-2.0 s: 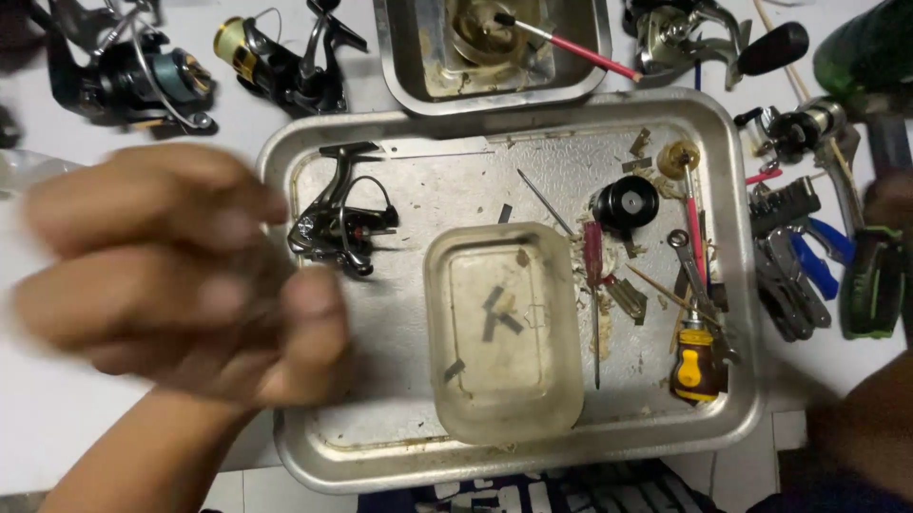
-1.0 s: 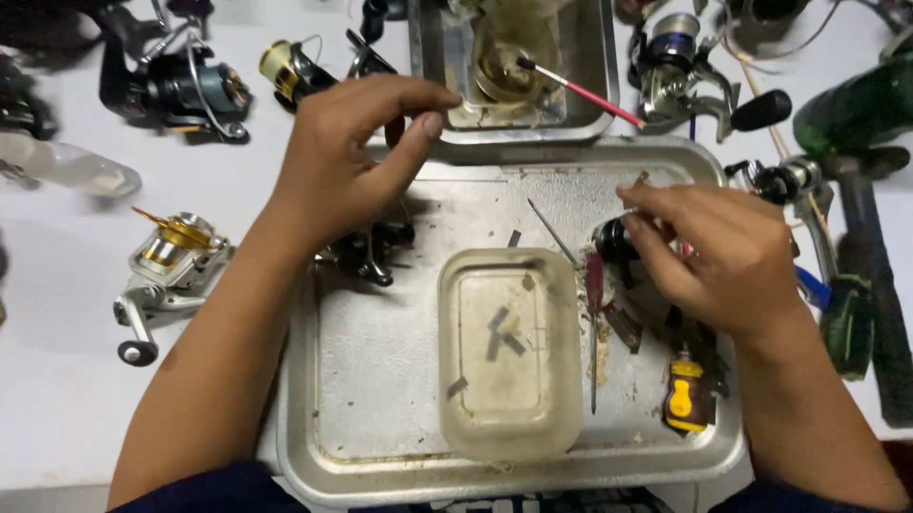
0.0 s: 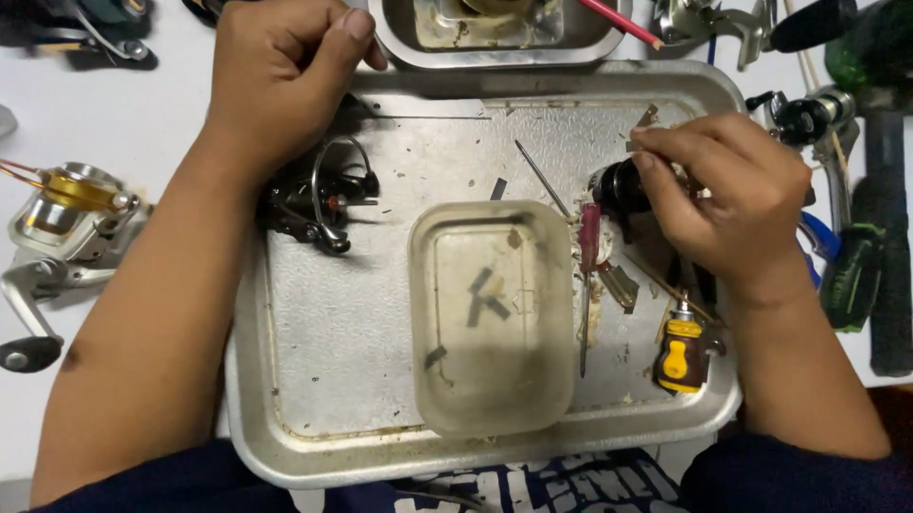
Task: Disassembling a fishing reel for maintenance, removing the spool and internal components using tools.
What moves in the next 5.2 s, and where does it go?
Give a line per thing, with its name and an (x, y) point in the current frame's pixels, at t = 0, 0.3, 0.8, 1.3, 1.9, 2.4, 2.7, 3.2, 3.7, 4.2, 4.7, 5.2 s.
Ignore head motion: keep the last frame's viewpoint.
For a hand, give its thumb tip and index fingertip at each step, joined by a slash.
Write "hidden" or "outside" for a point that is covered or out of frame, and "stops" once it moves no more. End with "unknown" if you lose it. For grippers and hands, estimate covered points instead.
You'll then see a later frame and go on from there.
black reel spool: (619, 188) (619, 188) (619, 188) (662, 170) (535, 222) (545, 214) (528, 222) (544, 243) (540, 230) (482, 215) (542, 252) (561, 249)
small metal and felt drag washers: (637, 183) (637, 183) (637, 183) (673, 171) (614, 196) (569, 215) (586, 207) (571, 221) (558, 233) (570, 223) (574, 239) (579, 254)
left hand: (363, 14)/(378, 65) (356, 3)/(362, 62) outside/(358, 52) (396, 38)/(359, 47) (548, 280)/(573, 189) (536, 267)/(561, 171) (511, 275)/(496, 215) (531, 299)/(625, 193) (513, 288)/(525, 180) (461, 262)/(504, 173) (560, 309)/(686, 191) (604, 369)/(664, 270)
right hand: (639, 145)/(642, 138) (686, 121)/(676, 108) (640, 210)/(649, 140) (645, 198)/(660, 131) (593, 208)/(540, 177) (616, 193)/(554, 164) (625, 192)/(559, 157) (567, 208)/(541, 213) (598, 185)/(534, 192) (621, 181)/(536, 177) (578, 213)/(536, 220) (594, 215)/(569, 211)

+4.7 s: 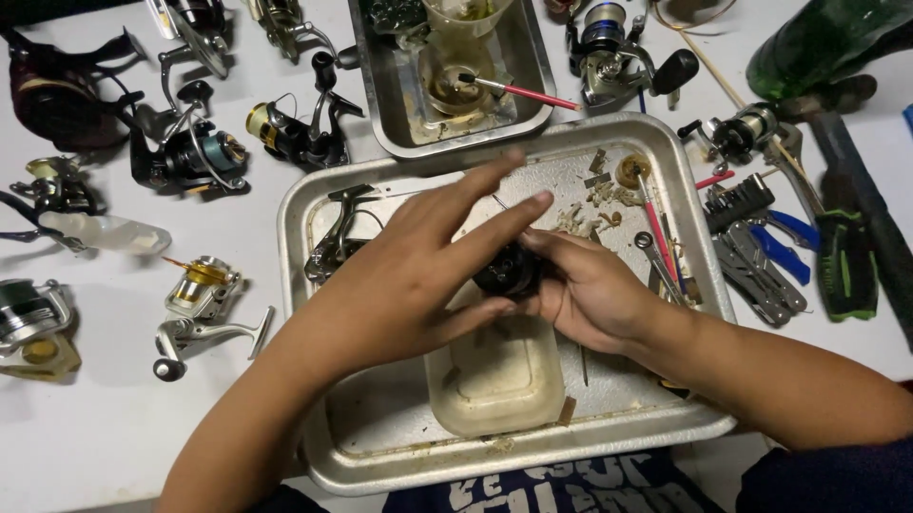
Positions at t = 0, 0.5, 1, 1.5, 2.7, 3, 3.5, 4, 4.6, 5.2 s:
black reel spool: (506, 269) (506, 260) (505, 248) (473, 248) (265, 217) (279, 219) (334, 248) (336, 250) (332, 248) (327, 255)
small metal and felt drag washers: (530, 256) (535, 267) (540, 278) (532, 264) (544, 252) (547, 249) (553, 242) (550, 241) (554, 237) hidden
left hand: (512, 304)/(543, 198) (556, 347)/(573, 259) (510, 283)/(523, 218) (479, 286)/(473, 192) (309, 242)/(177, 170) (322, 245)/(200, 172) (364, 277)/(291, 195) (368, 279)/(295, 197) (361, 275)/(290, 200) (358, 279)/(284, 213)
right hand: (526, 236)/(499, 247) (544, 237)/(523, 237) (545, 212)/(491, 231) (537, 227)/(498, 234) (542, 234)/(512, 233) (546, 231)/(512, 216) (558, 220)/(522, 215) (556, 216)/(517, 213) (558, 208)/(520, 207) (555, 235)/(566, 266)

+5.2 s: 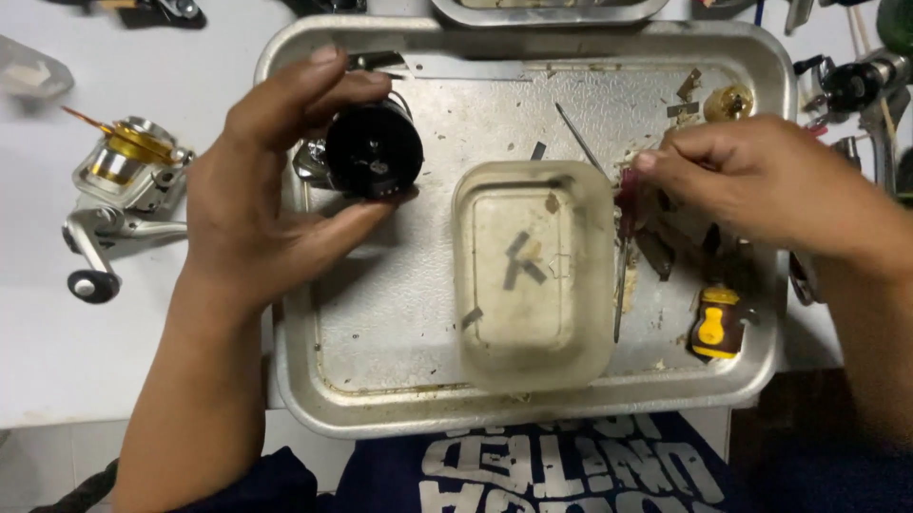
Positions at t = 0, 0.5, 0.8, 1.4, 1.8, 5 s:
black reel spool: (374, 150) (353, 151) (303, 104) (341, 143) (421, 199) hidden
left hand: (404, 192)/(323, 65) (395, 184)/(312, 65) (360, 144)/(227, 10) (393, 194)/(284, 68) (457, 255)/(405, 131) unknown
right hand: (645, 170)/(643, 210) (600, 91)/(569, 99) (524, 104)/(502, 102) (593, 110)/(567, 92) (582, 126)/(561, 112) (565, 403)/(532, 398)

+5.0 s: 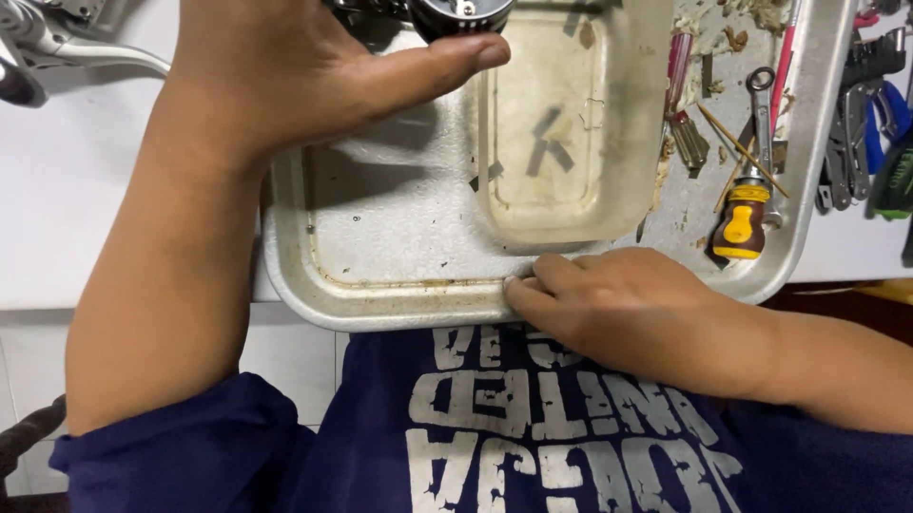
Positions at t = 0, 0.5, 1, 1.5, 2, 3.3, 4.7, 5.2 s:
black reel spool: hidden hidden hidden (397, 92) (454, 56) outside outside outside
right hand: (573, 300)/(537, 297) (557, 292)/(539, 289) (739, 189)/(737, 182) (739, 135)/(747, 111) (705, 35)/(699, 16) outside outside outside

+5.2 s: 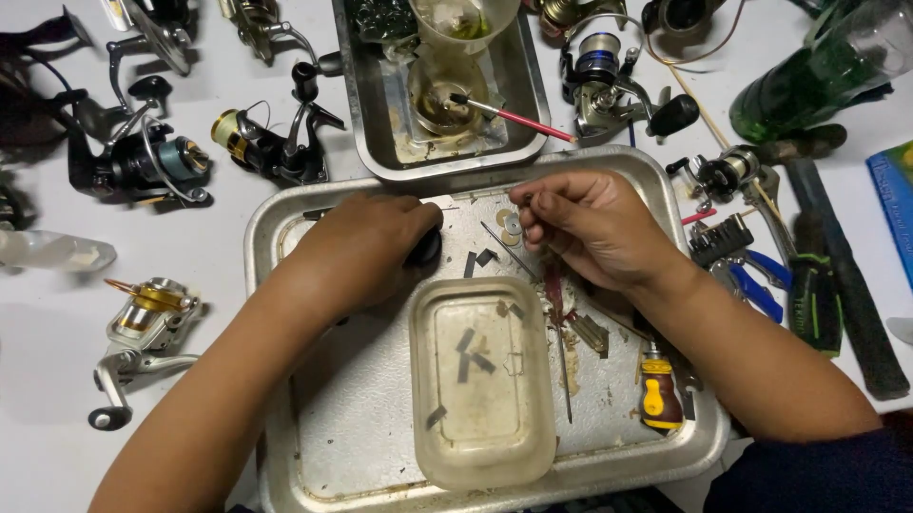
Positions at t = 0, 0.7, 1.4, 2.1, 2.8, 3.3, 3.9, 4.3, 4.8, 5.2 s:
tiny dark metal reel part: hidden hidden (496, 192) (521, 227) (547, 206) (545, 203) (528, 224) (492, 219) (455, 177) (450, 169)
left hand: (409, 274)/(433, 224) (513, 245)/(529, 215) (493, 200)/(495, 189) (517, 234)/(527, 187) (518, 235)/(540, 205) (519, 241)/(539, 204) (525, 226)/(539, 213) (488, 223)/(492, 213) (451, 184)/(452, 162) (446, 182)/(449, 155)
right hand: (537, 200)/(520, 192) (529, 233)/(529, 239) (549, 204)/(537, 163) (520, 236)/(530, 222) (544, 213)/(554, 205) (542, 209)/(554, 201) (528, 223)/(539, 210) (586, 231)/(552, 201) (517, 268)/(539, 269) (541, 262)/(553, 267)

